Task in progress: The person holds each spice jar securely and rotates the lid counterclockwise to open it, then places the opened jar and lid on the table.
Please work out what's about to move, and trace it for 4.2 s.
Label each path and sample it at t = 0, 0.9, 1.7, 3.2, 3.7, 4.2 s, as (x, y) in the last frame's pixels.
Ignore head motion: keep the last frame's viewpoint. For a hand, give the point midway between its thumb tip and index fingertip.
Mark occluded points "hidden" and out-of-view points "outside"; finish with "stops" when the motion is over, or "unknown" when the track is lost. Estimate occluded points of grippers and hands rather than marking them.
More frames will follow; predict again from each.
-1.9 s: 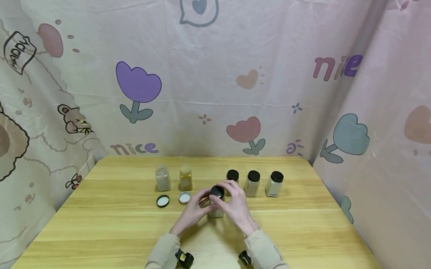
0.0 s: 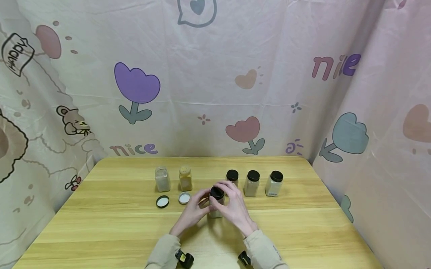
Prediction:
glass jar of gray spice: (215, 206) (215, 206) (215, 205) (209, 182) stops
black lid with white liner: (217, 192) (217, 191) (217, 191) (217, 195) (215, 200) (211, 200)
left hand: (211, 200) (211, 200) (212, 200) (202, 179) (201, 174) (195, 180)
right hand: (208, 194) (208, 193) (208, 191) (211, 199) (209, 204) (206, 205)

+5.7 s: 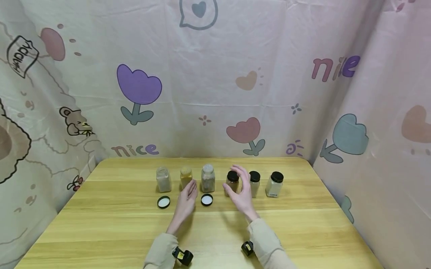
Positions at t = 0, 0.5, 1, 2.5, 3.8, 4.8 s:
glass jar of reddish-brown spice: (232, 185) (232, 185) (232, 186) (222, 209) stops
black lid with white liner: (233, 176) (233, 176) (233, 177) (222, 198) stops
left hand: (190, 186) (191, 186) (191, 186) (217, 196) (221, 199) (219, 200)
right hand: (221, 177) (228, 177) (227, 183) (216, 207) stops

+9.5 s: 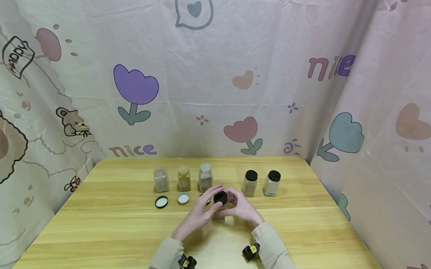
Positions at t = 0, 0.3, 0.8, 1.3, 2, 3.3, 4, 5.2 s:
glass jar of reddish-brown spice: (220, 208) (220, 208) (220, 209) (220, 209) (220, 209) (226, 204) (228, 198) (228, 184)
black lid with white liner: (220, 198) (220, 198) (220, 198) (220, 198) (220, 198) (211, 193) (211, 199) (209, 203)
left hand: (219, 198) (218, 198) (219, 197) (219, 198) (220, 198) (211, 191) (213, 201) (210, 206)
right hand: (215, 207) (215, 207) (214, 207) (215, 207) (215, 208) (220, 204) (223, 198) (225, 182)

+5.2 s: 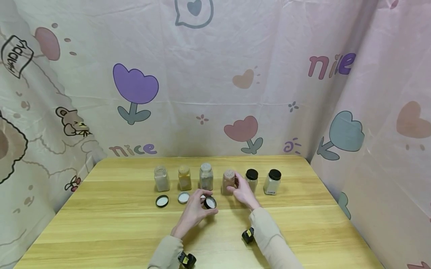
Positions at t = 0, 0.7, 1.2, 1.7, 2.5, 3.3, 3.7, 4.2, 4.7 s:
black lid with white liner: (210, 203) (210, 202) (216, 203) (223, 197) stops
glass jar of beige spice: (251, 183) (251, 183) (251, 183) (251, 183) (251, 183) (250, 183) (251, 185) (248, 190) (243, 197)
black screw lid: (252, 174) (252, 174) (252, 174) (252, 174) (252, 174) (252, 174) (253, 176) (250, 181) (245, 188)
left hand: (211, 205) (210, 204) (214, 204) (221, 198) (220, 198) (214, 195) stops
right hand: (225, 181) (228, 177) (232, 180) (242, 176) (251, 176) (251, 181) (250, 183) (246, 187) (240, 194)

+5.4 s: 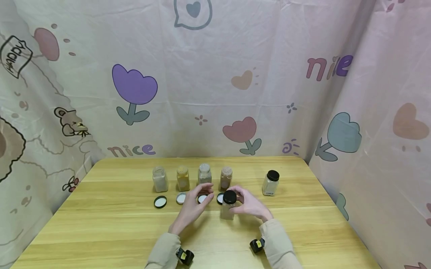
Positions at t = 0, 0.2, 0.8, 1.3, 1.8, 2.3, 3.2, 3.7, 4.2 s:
glass jar of beige spice: (228, 206) (223, 208) (219, 209) stops
black screw lid: (230, 197) (224, 198) (220, 198) stops
left hand: (209, 192) (209, 192) (212, 194) (216, 199) stops
right hand: (223, 204) (218, 205) (214, 206) stops

